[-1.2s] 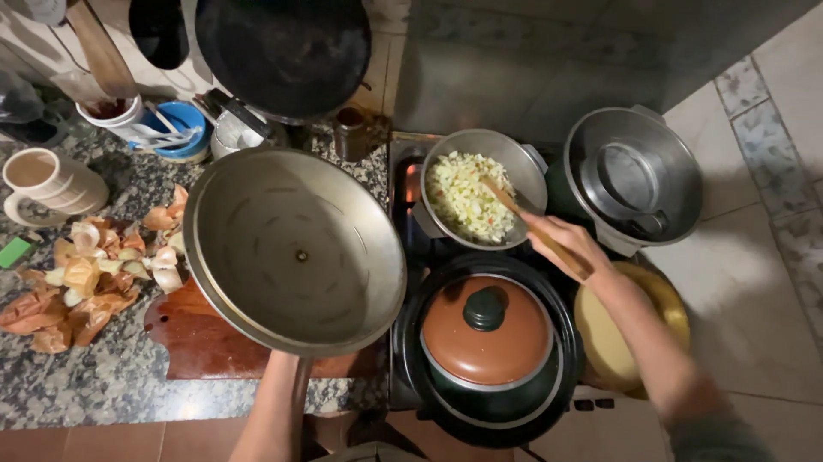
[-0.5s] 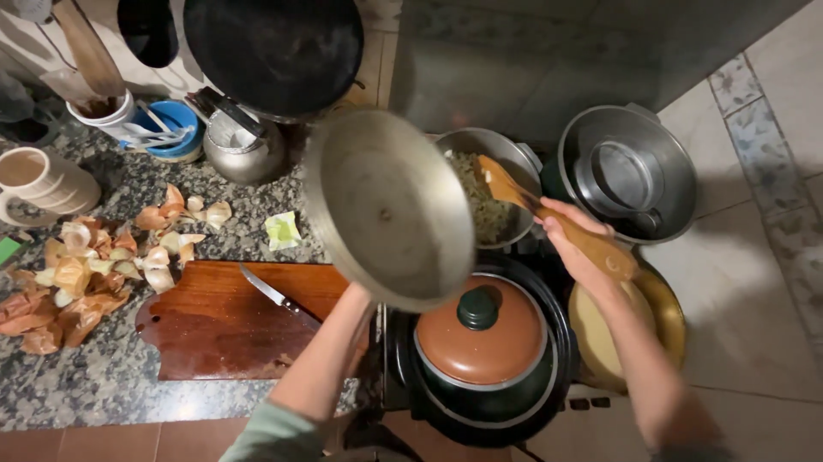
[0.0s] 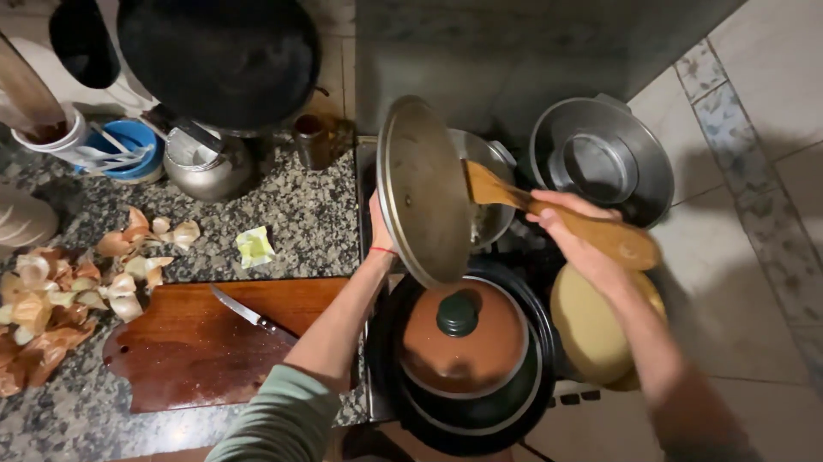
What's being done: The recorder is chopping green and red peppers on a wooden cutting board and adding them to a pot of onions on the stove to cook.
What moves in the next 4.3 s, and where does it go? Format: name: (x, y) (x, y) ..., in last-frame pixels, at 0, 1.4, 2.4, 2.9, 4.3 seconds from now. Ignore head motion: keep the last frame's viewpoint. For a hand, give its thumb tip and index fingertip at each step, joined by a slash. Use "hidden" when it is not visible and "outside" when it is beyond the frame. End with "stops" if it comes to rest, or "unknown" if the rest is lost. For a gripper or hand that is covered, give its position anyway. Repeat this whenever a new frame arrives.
green pot lid with metal underside: (423, 193) (425, 190) (399, 190) (379, 172) (438, 157)
wooden spatula: (561, 214) (590, 214) (589, 195) (581, 223) (642, 234)
left hand: (401, 185)/(410, 174) (403, 181)/(415, 171) (380, 184)/(405, 186) (364, 186)/(394, 194) (445, 131)/(425, 108)
right hand: (544, 211)/(537, 194) (600, 192)/(584, 205) (599, 185)/(592, 192) (584, 217)/(579, 212) (657, 255)/(675, 243)

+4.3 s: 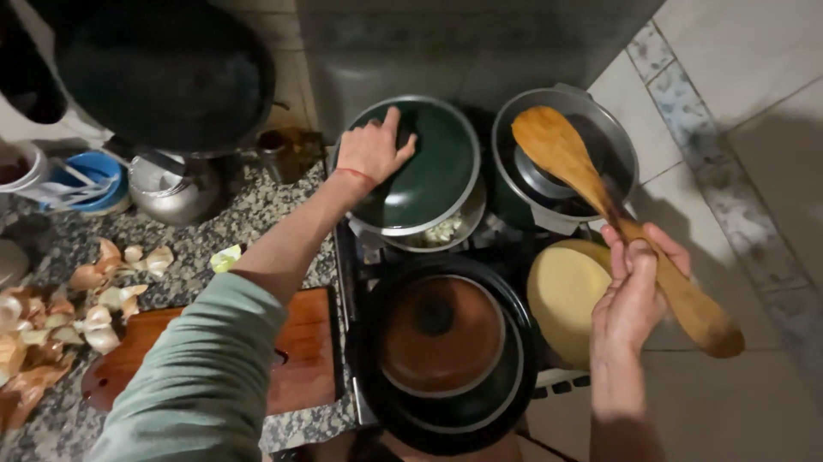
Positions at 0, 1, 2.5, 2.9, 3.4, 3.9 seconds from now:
green pot lid with metal underside: (411, 166) (418, 190) (425, 190) stops
wooden spatula: (621, 227) (598, 242) (360, 281) (314, 306) stops
left hand: (415, 139)/(393, 117) (448, 181)/(427, 145) (76, 415)/(78, 410) (64, 436)/(23, 405) (89, 460)/(1, 374) (103, 457)/(24, 368)
right hand: (638, 248)/(655, 234) (621, 263)/(627, 251) (379, 293)/(363, 290) (283, 320)/(281, 310) (130, 411)/(139, 328) (142, 413)/(152, 333)

